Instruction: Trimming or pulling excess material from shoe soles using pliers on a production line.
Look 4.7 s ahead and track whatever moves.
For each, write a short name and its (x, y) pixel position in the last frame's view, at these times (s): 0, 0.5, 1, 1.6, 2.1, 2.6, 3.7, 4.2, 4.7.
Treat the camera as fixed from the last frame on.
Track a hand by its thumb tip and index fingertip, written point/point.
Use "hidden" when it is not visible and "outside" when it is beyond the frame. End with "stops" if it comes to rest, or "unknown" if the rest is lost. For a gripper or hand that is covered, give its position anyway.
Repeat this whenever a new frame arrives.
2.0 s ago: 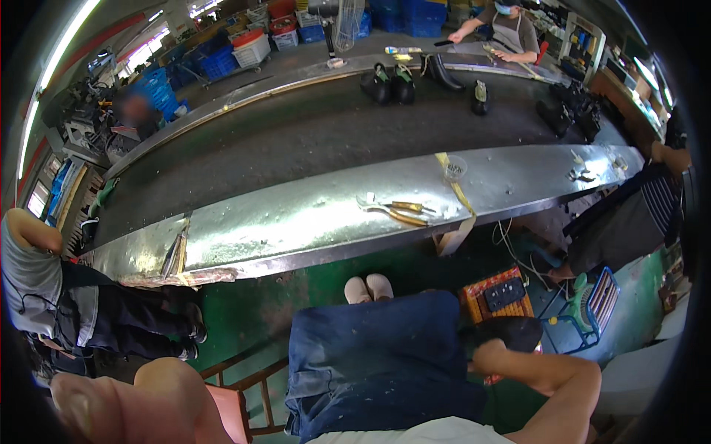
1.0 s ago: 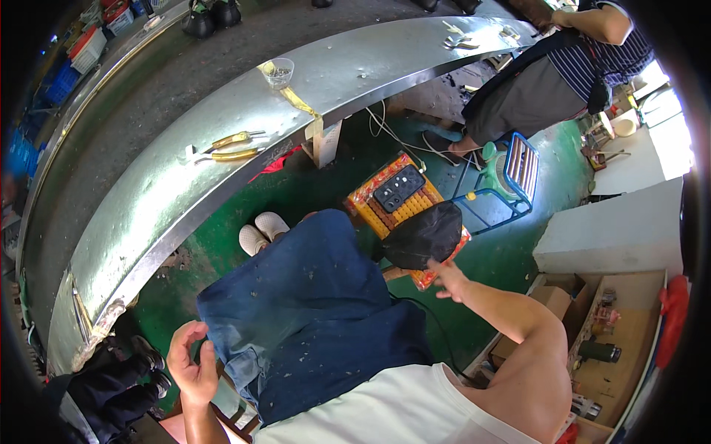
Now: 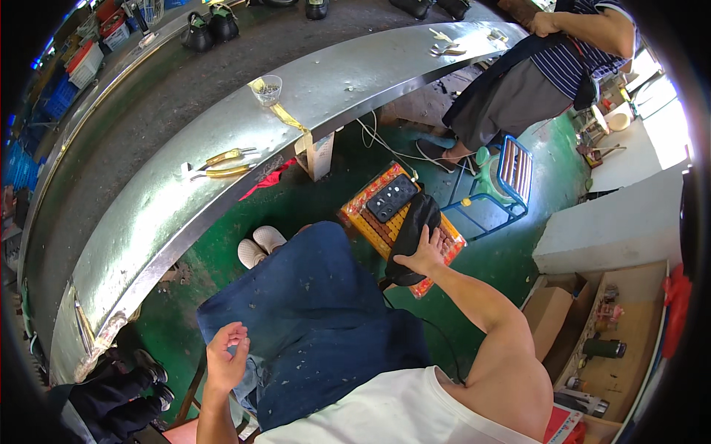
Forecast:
left hand: (245, 341)/(240, 325) (256, 347)/(252, 331) (263, 427)/(253, 404) outside unknown
right hand: (398, 260)/(430, 225) (408, 260)/(433, 223) (391, 298)/(383, 273) (453, 306)/(447, 295) (525, 316)/(520, 305) (527, 280)/(520, 270) (457, 140)/(445, 139) (246, 199)/(230, 177) (223, 159)/(221, 138)

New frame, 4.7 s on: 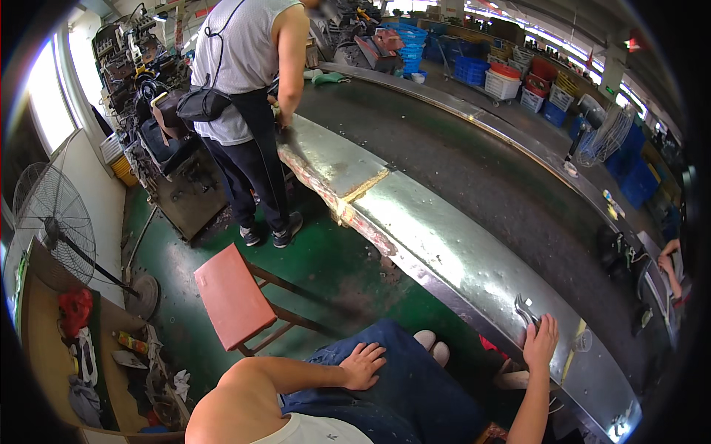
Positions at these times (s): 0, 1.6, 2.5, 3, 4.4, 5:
black ankle boot with white insole: hidden (307, 91) (307, 91) (307, 91) (443, 194) (482, 230)
left hand: (376, 378)/(384, 360) (378, 379)/(386, 361) (378, 379)/(385, 361) (378, 378)/(385, 360) (424, 165)/(414, 152) (441, 198)/(434, 178)

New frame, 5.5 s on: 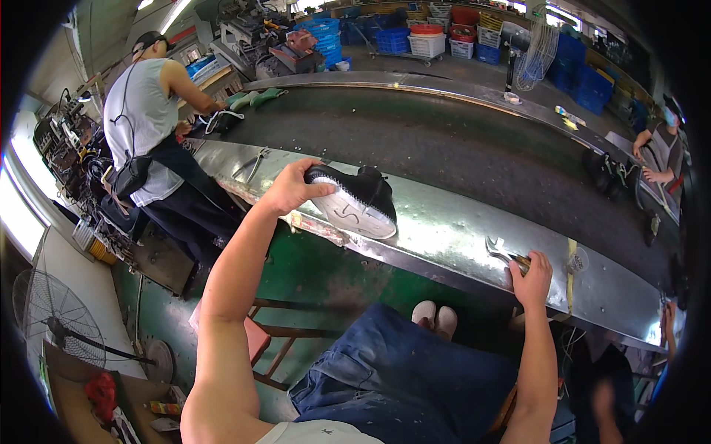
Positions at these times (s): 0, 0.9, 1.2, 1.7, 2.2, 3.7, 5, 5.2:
black ankle boot with white insole: (353, 201) (369, 213) (377, 210) (385, 212) (367, 250) (348, 313) (341, 308) (342, 307)
left hand: (333, 190)/(329, 172) (375, 244)/(365, 231) (361, 238)/(362, 231) (378, 237)/(369, 228) (379, 274)/(382, 245) (339, 287)/(380, 297) (326, 294)/(369, 294) (327, 295)/(369, 296)

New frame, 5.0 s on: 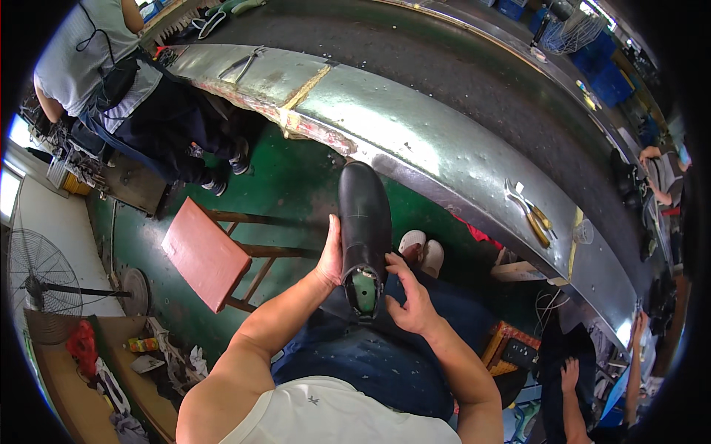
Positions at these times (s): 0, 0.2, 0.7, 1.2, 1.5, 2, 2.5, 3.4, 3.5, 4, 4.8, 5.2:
black ankle boot with white insole: (364, 238) (366, 237) (368, 237) (362, 242) (355, 249) (356, 255) (351, 256) (386, 270) (393, 269) (415, 284) (403, 286) (432, 301)
left hand: (328, 213)/(377, 217) (329, 215)/(376, 220) (338, 220)/(374, 227) (341, 233)/(357, 231) (337, 244)/(348, 237) (351, 235)/(350, 237) (342, 232)/(340, 229) (382, 241)/(368, 208) (391, 243)/(379, 202) (418, 241)/(425, 252) (405, 241)/(413, 240) (430, 296)/(457, 240)
right hand: (390, 299)/(388, 268) (389, 298)/(389, 271) (383, 292)/(384, 273) (377, 289)/(384, 273) (376, 294)/(383, 284) (370, 304)/(381, 297) (387, 310)/(393, 292) (394, 313)/(397, 278) (395, 316)/(400, 277) (435, 303)/(418, 294) (402, 313)/(413, 289) (412, 337)/(436, 302)

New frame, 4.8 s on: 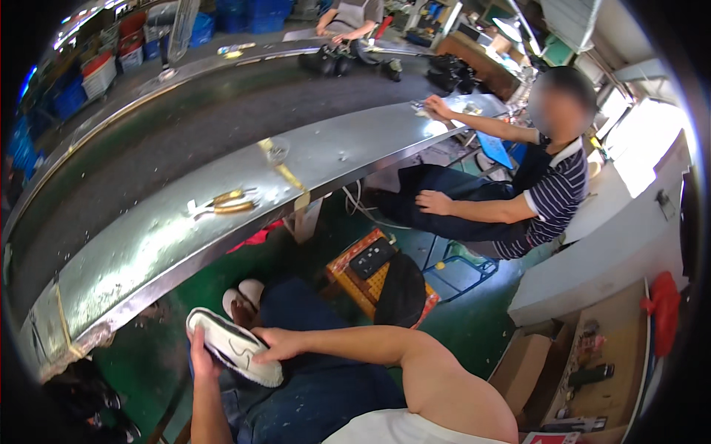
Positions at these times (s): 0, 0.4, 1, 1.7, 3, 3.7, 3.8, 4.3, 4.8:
black ankle boot with white insole: (235, 349) (246, 339) (235, 345) (215, 378) (216, 375) stops
yellow-handled lasting pliers: (223, 204) (223, 204) (223, 204) (223, 204) (230, 346) (236, 357) (236, 356) (214, 343) (220, 328)
left hand: (197, 328)/(203, 317) (231, 344)/(202, 291) (231, 344)/(193, 306) (182, 362)/(174, 349) (190, 359)/(178, 344) (197, 361)/(180, 345) (195, 358)/(180, 345) (197, 363)/(176, 345) (217, 386)/(197, 364)
right hand: (255, 363)/(245, 340) (277, 369)/(257, 330) (275, 379)/(250, 338) (226, 222)/(224, 185) (231, 357)/(243, 360) (247, 370)/(245, 355) (247, 368)/(246, 354) (218, 357)/(225, 350) (218, 341)/(228, 344)

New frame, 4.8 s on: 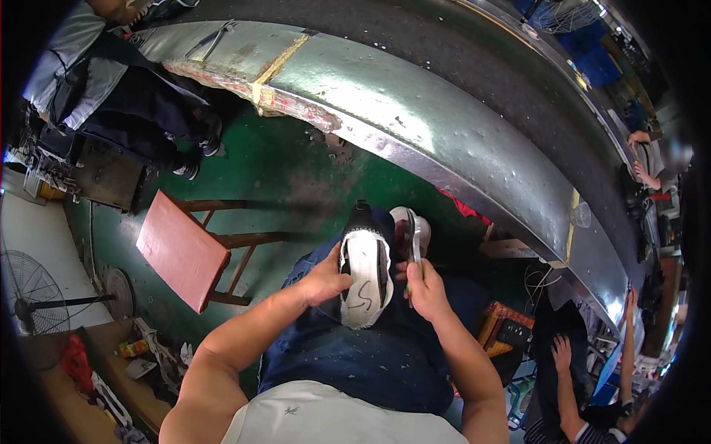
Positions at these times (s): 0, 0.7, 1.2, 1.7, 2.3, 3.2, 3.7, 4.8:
black ankle boot with white insole: (366, 274) (395, 283) (418, 304) (420, 298) (424, 302) (424, 302) (419, 303) (425, 300)
yellow-handled lasting pliers: (416, 253) (438, 271) (447, 319) (456, 317) (437, 326) (442, 319) (432, 323) (441, 329)
left hand: (355, 281)/(354, 242) (374, 288)/(381, 254) (404, 309)/(422, 290) (415, 320)/(400, 282) (414, 328)/(397, 283) (412, 333)/(395, 284) (409, 312)/(398, 292) (415, 328)/(398, 284)
right hand: (409, 264)/(404, 269) (424, 286)/(417, 278) (428, 322)/(433, 302) (452, 333)/(452, 325) (445, 347)/(449, 339) (449, 337)/(457, 335) (434, 344)/(441, 337) (446, 340)/(451, 327)

